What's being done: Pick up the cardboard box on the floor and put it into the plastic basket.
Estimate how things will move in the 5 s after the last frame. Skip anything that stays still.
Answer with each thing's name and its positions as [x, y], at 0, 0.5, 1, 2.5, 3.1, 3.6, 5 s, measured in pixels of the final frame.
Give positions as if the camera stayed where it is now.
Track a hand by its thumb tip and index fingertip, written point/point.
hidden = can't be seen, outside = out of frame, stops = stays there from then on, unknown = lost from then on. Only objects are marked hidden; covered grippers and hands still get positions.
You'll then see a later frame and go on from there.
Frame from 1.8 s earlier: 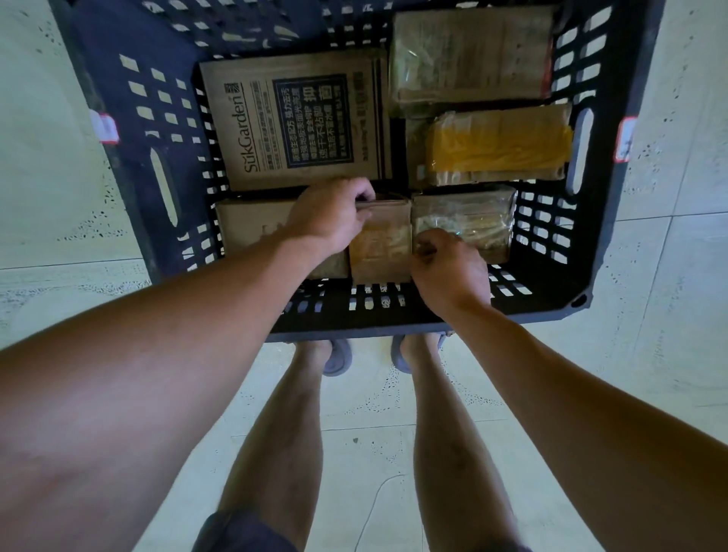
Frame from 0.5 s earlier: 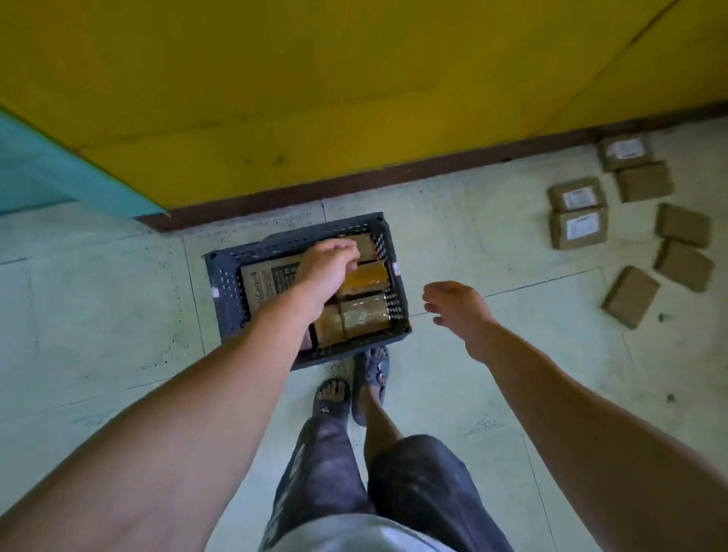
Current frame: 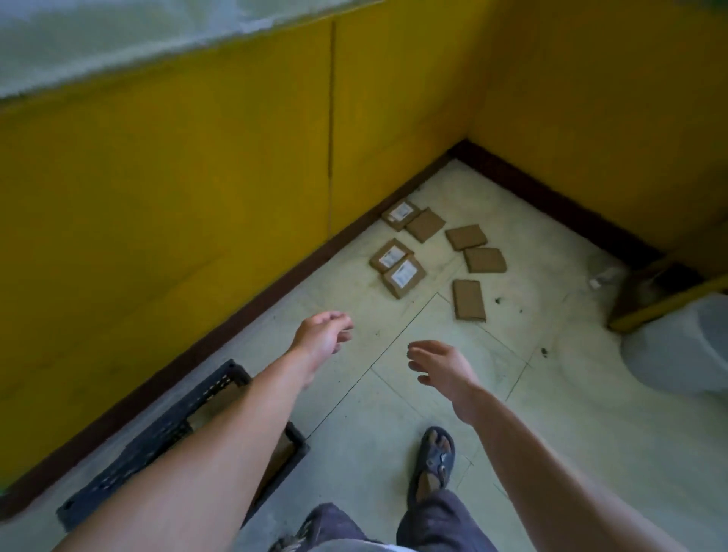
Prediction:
plain flat cardboard box: [469, 299] [469, 299] [469, 299] [472, 296] [502, 236] [527, 224] [162, 530]
left hand: [346, 319]/[351, 318] [509, 256]/[508, 258] [498, 204]/[498, 205] [478, 305]/[475, 311] [514, 250]/[508, 244] [563, 248]/[554, 250] outside
right hand: [411, 352]/[404, 350] [573, 276]/[562, 278] [555, 214]/[547, 218] [484, 279]/[480, 281] [517, 215]/[512, 217] [539, 190]/[538, 189] [226, 435]/[206, 443]

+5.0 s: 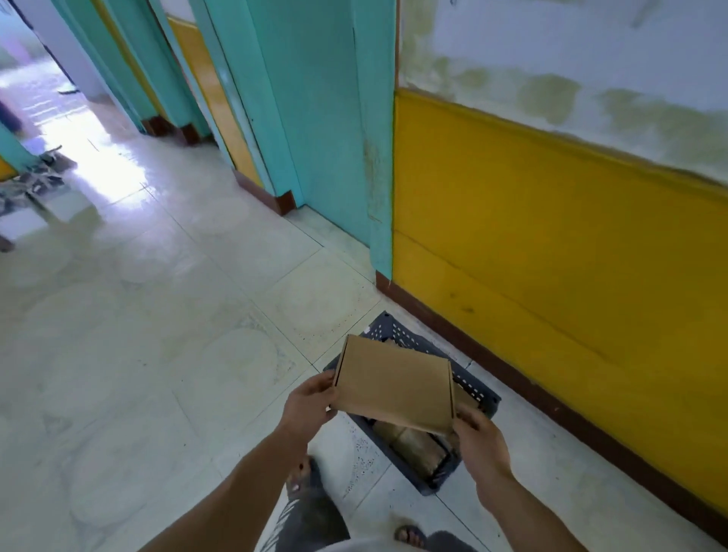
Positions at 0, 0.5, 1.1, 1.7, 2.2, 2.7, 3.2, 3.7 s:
plain flat cardboard box: [395, 384] [370, 313] [395, 355] [399, 356] [408, 371] stops
left hand: [334, 394]/[336, 375] [328, 308]/[338, 303] [363, 350]/[368, 351] [373, 359]/[374, 359] [375, 351]/[380, 351] [407, 306]/[414, 311] [492, 401]/[500, 415] outside
right hand: [457, 417]/[449, 401] [394, 348]/[397, 334] [410, 379]/[408, 375] [403, 383]/[411, 384] [403, 381]/[401, 377] [427, 351]/[419, 350] [509, 528]/[516, 523] outside

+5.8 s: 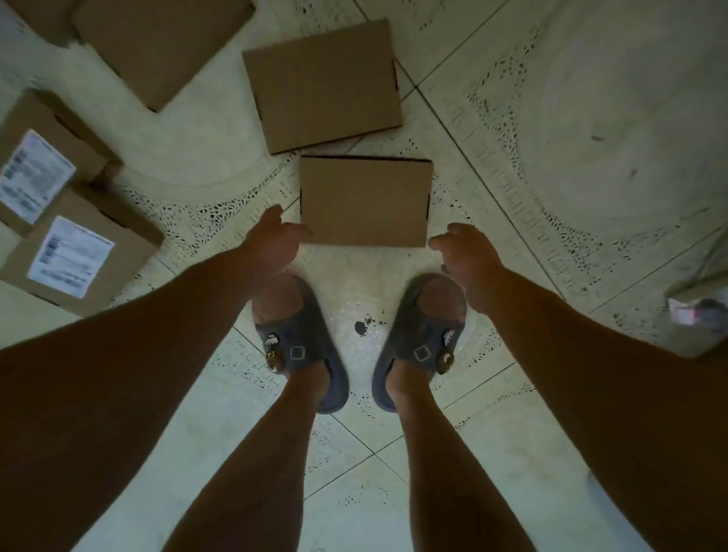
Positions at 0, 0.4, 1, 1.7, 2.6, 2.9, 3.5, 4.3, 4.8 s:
plain flat cardboard box: [365, 201] [373, 212] hidden hidden hidden hidden hidden outside outside
left hand: [310, 226]/[280, 206] [311, 233]/[321, 234] unknown

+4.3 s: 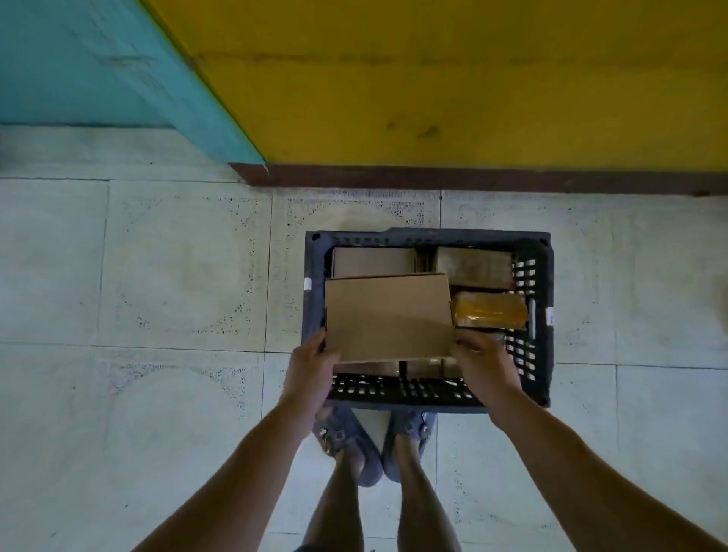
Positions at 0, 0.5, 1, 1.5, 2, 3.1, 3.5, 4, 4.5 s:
plain flat cardboard box: [389, 318] [375, 274] stops
left hand: [340, 350]/[350, 339] [354, 305]/[350, 281] [360, 305]/[366, 299] [592, 324]/[598, 300] unknown
right hand: [453, 342]/[440, 334] [414, 303]/[412, 292] [451, 316]/[447, 305] outside unknown

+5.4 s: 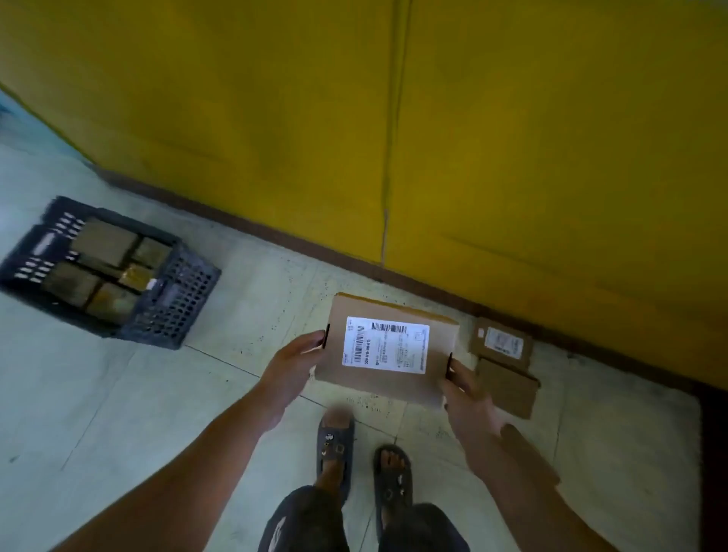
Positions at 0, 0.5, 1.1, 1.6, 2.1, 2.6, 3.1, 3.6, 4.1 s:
cardboard box with white label: [387, 348] [108, 373] outside outside outside [31, 267] [60, 283] stops
left hand: [337, 346]/[339, 330] outside outside outside outside outside [16, 275]/[29, 275] outside outside
right hand: [443, 374]/[433, 355] [176, 369]/[162, 355] outside outside outside [23, 269]/[27, 270] [54, 291]/[62, 298] outside outside

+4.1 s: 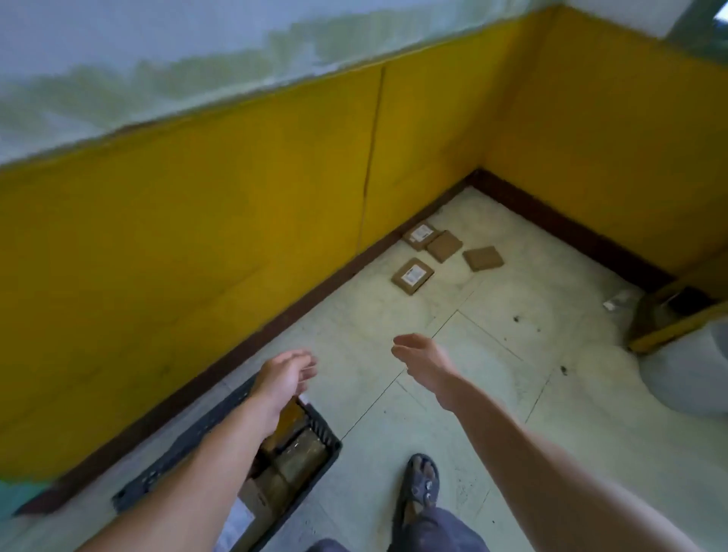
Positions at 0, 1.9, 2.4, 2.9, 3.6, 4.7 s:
cardboard box with white label: [413, 274] [413, 274] [425, 268] [462, 212] [482, 224] [271, 444]
left hand: [305, 356]/[315, 353] [425, 275]/[414, 282] [426, 273]/[422, 279] [463, 212]/[464, 208] [528, 227]/[521, 224] [299, 503]/[285, 494]
right hand: [391, 350]/[390, 341] [449, 254]/[445, 254] [444, 260]/[442, 262] [489, 203]/[482, 202] [493, 190]/[490, 193] [296, 378]/[285, 385]

